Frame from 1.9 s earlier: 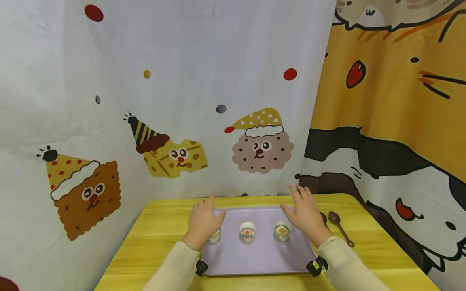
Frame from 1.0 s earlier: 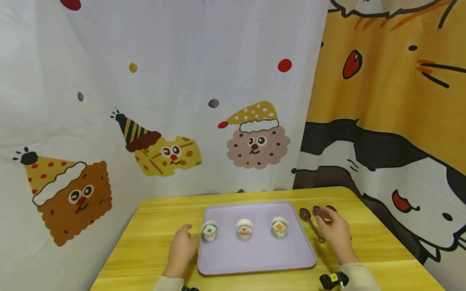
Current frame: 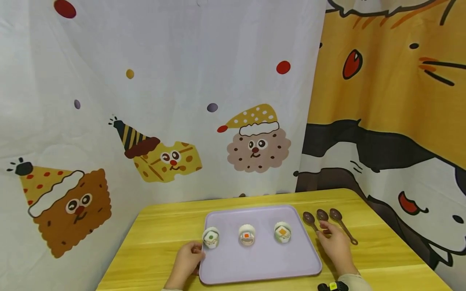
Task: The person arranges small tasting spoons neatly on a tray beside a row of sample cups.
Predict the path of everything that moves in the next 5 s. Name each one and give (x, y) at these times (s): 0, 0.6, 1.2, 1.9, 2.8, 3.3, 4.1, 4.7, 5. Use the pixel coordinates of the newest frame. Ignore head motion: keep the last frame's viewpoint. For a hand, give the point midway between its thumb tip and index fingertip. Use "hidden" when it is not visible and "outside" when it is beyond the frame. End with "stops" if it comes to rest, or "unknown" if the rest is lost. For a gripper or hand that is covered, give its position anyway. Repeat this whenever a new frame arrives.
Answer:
small brown spoon: (315, 227) (315, 227) (313, 229) (316, 227) (319, 224) (319, 224) (312, 225) (306, 227) (304, 227)
right hand: (322, 229) (320, 234) (320, 236) (322, 234) (324, 230) (324, 229) (316, 230) (309, 233) (307, 233)

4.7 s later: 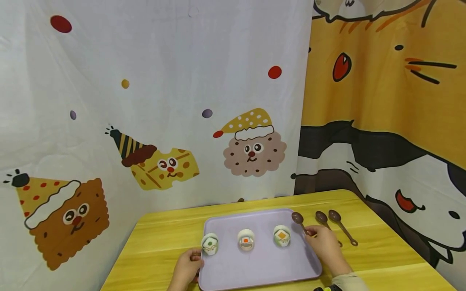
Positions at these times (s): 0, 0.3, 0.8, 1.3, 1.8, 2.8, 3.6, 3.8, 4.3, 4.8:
small brown spoon: (304, 229) (303, 229) (301, 231) (299, 235) stops
right hand: (308, 235) (306, 235) (305, 238) (303, 241) (302, 242) (302, 244) (303, 241) (309, 236) (329, 228) (334, 228)

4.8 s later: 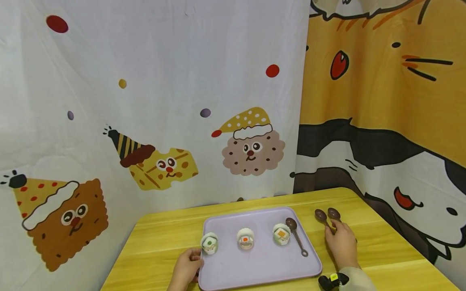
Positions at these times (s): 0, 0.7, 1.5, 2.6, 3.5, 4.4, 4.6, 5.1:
small brown spoon: (328, 226) (327, 226) (328, 226) (323, 220) (312, 222) (294, 226) (291, 227) (286, 226)
right hand: (333, 226) (332, 228) (331, 231) (326, 225) (315, 227) (296, 231) (293, 232) (287, 232)

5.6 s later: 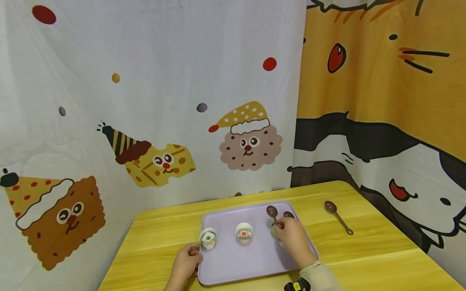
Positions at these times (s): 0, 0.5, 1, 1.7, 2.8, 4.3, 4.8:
small brown spoon: (277, 223) (271, 226) (267, 228) (264, 235) (260, 237) stops
right hand: (277, 228) (272, 230) (267, 234) (264, 240) (262, 242) (295, 215) (327, 210)

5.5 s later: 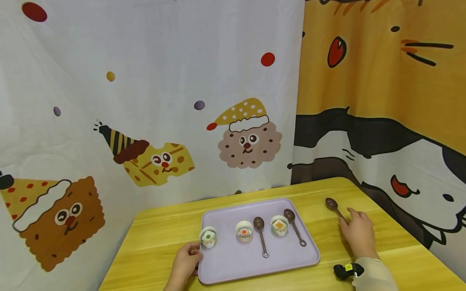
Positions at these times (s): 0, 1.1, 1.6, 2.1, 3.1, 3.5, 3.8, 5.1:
small brown spoon: (339, 214) (340, 215) (343, 209) (344, 202) (342, 201) (328, 203) (313, 206) (278, 215)
right hand: (348, 216) (346, 222) (349, 217) (351, 210) (348, 209) (333, 210) (319, 212) (282, 219)

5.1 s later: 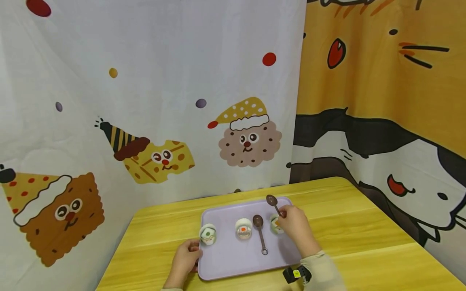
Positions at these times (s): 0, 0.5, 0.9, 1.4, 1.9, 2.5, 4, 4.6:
small brown spoon: (279, 212) (267, 214) (256, 217) (243, 221) (234, 226) (227, 233) (224, 239) (223, 239)
right hand: (282, 217) (270, 218) (258, 222) (245, 227) (236, 231) (228, 238) (224, 247) (223, 245)

